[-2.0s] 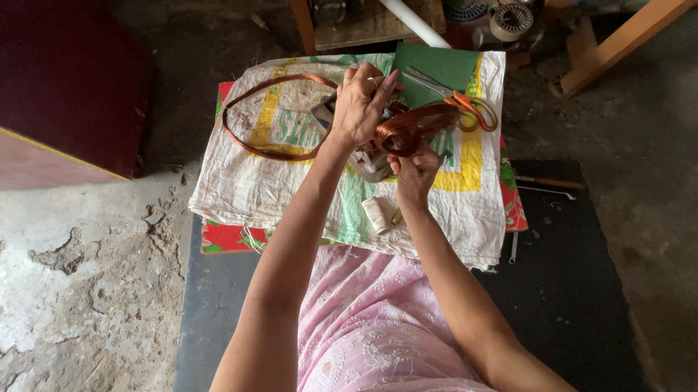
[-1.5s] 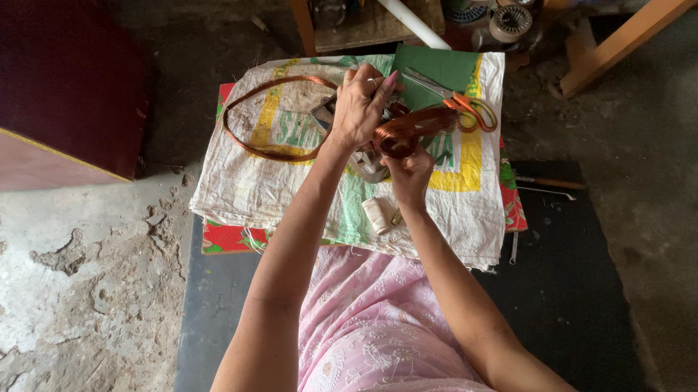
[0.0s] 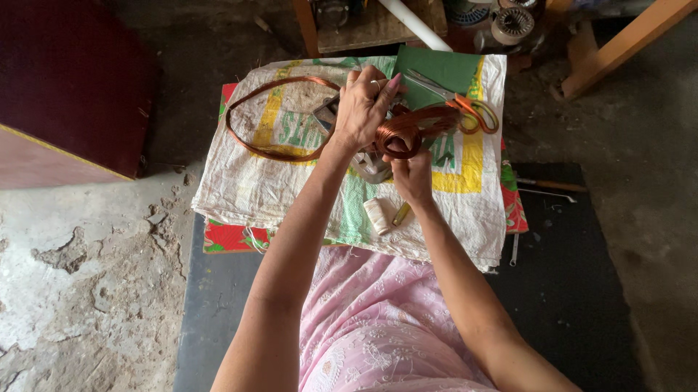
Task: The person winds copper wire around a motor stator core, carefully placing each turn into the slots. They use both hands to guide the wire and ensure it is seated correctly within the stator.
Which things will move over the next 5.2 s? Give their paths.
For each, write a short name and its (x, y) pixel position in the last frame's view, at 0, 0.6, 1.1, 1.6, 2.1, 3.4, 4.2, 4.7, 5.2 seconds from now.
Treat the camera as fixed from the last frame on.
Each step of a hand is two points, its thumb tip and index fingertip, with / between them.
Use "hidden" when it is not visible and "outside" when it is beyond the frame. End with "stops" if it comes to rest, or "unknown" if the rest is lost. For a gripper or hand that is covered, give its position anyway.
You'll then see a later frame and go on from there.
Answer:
right hand: (390, 148)/(386, 150) (392, 143)/(390, 141) (388, 141)/(387, 136) (393, 144)/(389, 139) (393, 150)/(393, 144) (414, 164)/(397, 150) (428, 150)/(407, 134) (429, 150)/(404, 139) (434, 148)/(417, 130)

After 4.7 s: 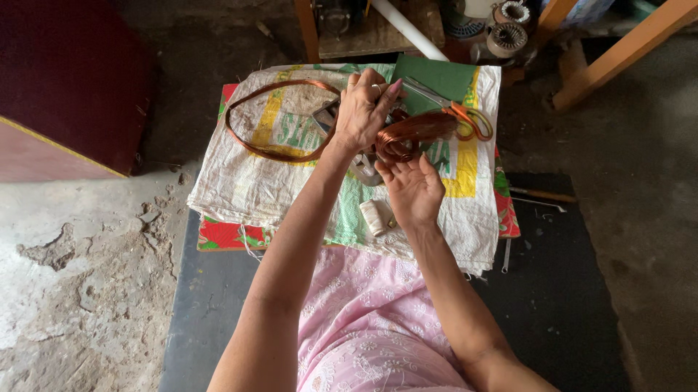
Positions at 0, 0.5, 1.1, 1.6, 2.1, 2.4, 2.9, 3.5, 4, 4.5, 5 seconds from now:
thick copper wire coil: (413, 131) (413, 131) (387, 137) (428, 138) (431, 139) (436, 139) (442, 140) (434, 140) (437, 137) (423, 139) (395, 155)
left hand: (401, 85)/(400, 95) (401, 86)/(401, 93) (400, 86)/(396, 93) (402, 87)/(396, 97) (400, 89)/(403, 94) (402, 92)/(405, 97) (402, 91)/(406, 96) (401, 91)/(405, 96) (409, 155)/(404, 95) (393, 165)/(403, 99) (388, 152)/(404, 99)
right hand: (426, 154)/(402, 142) (431, 153)/(415, 135) (365, 157)/(376, 115) (385, 170)/(393, 162) (383, 177)/(388, 167) (384, 166)/(400, 167) (382, 151)/(390, 147) (395, 174)/(400, 167) (396, 176)/(400, 165) (402, 179)/(407, 154) (395, 143)/(391, 139)

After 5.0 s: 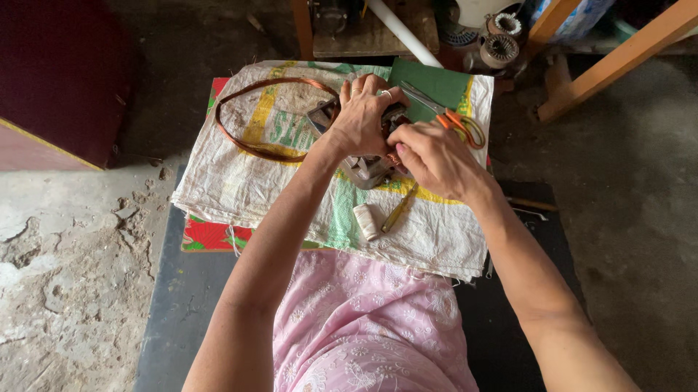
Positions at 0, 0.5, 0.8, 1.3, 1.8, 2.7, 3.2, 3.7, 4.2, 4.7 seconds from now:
thick copper wire coil: (397, 159) (441, 147) (440, 147) (436, 148) (436, 149) (438, 157) stops
left hand: (387, 155)/(406, 102) (390, 131)/(405, 102) (389, 125)/(406, 103) (393, 125)/(406, 103) stops
right hand: (398, 146)/(393, 143) (393, 186)/(399, 176) (398, 178)/(408, 182) (400, 182)/(393, 153) (394, 174)/(389, 154) (389, 169)/(386, 157) (389, 174)/(388, 146) (383, 175)/(382, 142) (390, 183)/(389, 161) (385, 182)/(383, 170)

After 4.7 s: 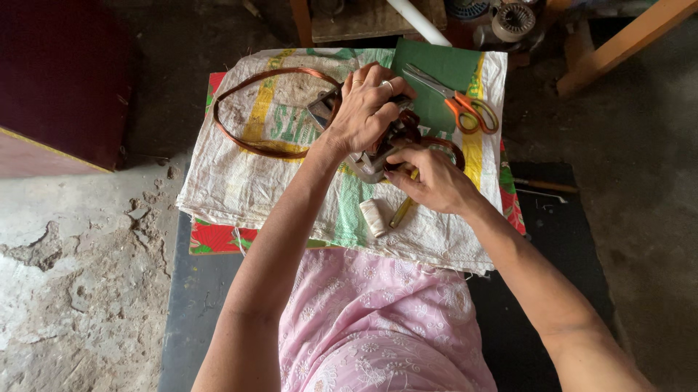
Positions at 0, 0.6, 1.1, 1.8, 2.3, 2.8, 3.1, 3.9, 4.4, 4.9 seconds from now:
thick copper wire coil: (442, 147) (441, 147) (443, 146) (441, 148) (430, 158) (448, 143) (451, 144) (437, 149) (427, 156) (436, 146)
left hand: (396, 114)/(410, 91) (394, 113)/(409, 93) (396, 113)/(408, 92) (394, 113)/(408, 90) (393, 113)/(408, 92) (390, 102)/(409, 88) (393, 103)/(411, 91) (396, 107)/(411, 92) (398, 108)/(412, 91) (409, 132)/(410, 98)
right hand: (387, 178)/(385, 164) (388, 177)/(389, 162) (391, 170)/(389, 158) (394, 167)/(392, 141) (403, 167)/(399, 148) (391, 169)/(391, 151) (384, 174)/(389, 138) (409, 196)/(396, 162) (418, 169)/(409, 154) (453, 154)/(439, 147)

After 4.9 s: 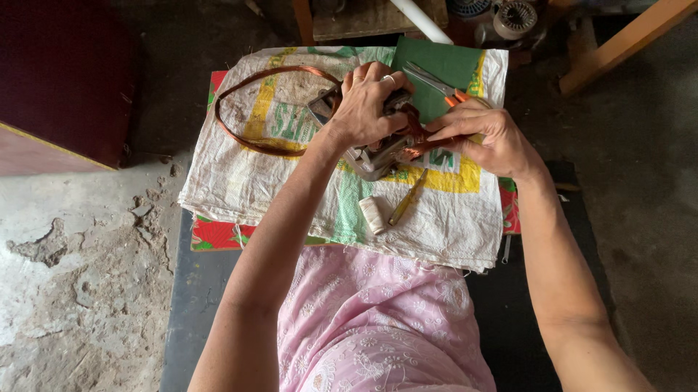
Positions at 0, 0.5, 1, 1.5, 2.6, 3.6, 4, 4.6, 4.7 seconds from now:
thick copper wire coil: (432, 139) (430, 131) (430, 131) (429, 129) (452, 112) (437, 118) stops
right hand: (449, 148)/(434, 140) (416, 188)/(445, 170) (409, 175)/(461, 162) (391, 157)/(420, 137) (439, 119)/(436, 124) (420, 191)/(457, 176) (389, 160)/(392, 139) (388, 153)/(384, 151) (391, 153)/(384, 151)

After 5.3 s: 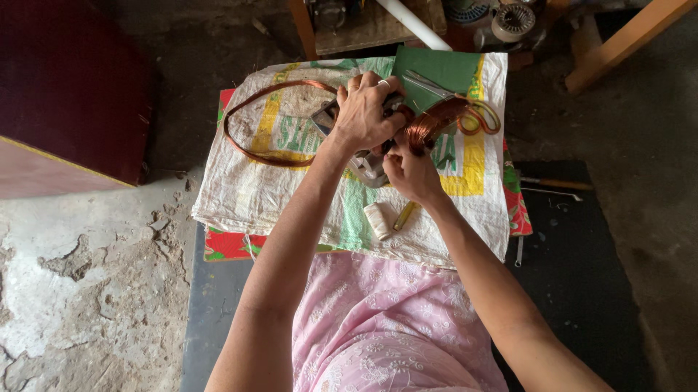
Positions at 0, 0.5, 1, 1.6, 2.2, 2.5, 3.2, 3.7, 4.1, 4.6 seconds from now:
left hand: (399, 122)/(399, 91) (397, 122)/(399, 91) (401, 121)/(398, 92) (400, 120)/(399, 92) (397, 122)/(399, 90) (402, 119)/(399, 90) (404, 120)/(402, 90) (399, 110)/(402, 92) stops
right hand: (387, 157)/(389, 157) (384, 157)/(386, 160) (394, 146)/(395, 133) (396, 136)/(396, 131) (397, 141)/(394, 124) (397, 148)/(397, 132) (393, 157)/(408, 142) (384, 158)/(399, 142) (382, 159)/(395, 140) (381, 161)/(393, 142)

